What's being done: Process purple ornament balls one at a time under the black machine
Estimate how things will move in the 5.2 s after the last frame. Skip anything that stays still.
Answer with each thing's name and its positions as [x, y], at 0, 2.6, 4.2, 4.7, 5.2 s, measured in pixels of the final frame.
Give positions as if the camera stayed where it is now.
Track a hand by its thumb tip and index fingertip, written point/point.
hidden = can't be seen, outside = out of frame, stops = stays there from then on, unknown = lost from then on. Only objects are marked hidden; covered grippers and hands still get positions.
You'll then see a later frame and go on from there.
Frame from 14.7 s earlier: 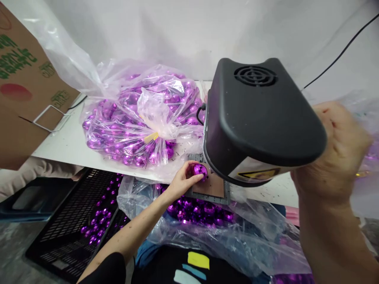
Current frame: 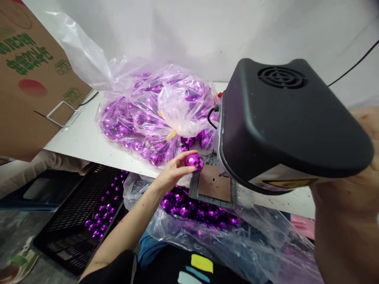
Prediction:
shiny purple ornament ball: [195, 163] [212, 182] hidden hidden hidden
shiny purple ornament ball: hidden hidden [189, 142] [189, 145] [205, 181]
left hand: [196, 165]/[197, 151] [223, 188]/[221, 171] [185, 204]/[194, 182] [192, 152]/[190, 146] [203, 178]/[207, 175]
right hand: [336, 121]/[313, 127] [277, 208]/[278, 206] unknown

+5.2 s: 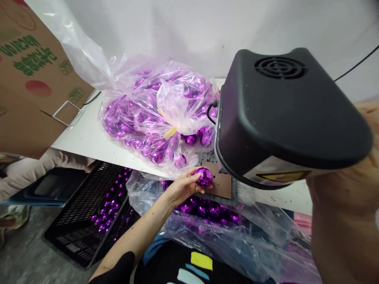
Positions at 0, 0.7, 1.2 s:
left hand: [202, 175]/[207, 172] [202, 174]/[201, 168] [211, 181]/[206, 166]

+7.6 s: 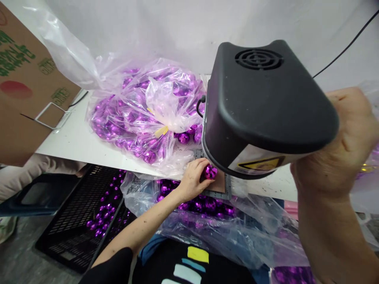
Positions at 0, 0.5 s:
right hand: [318, 100]/[295, 113] [311, 104]/[294, 112]

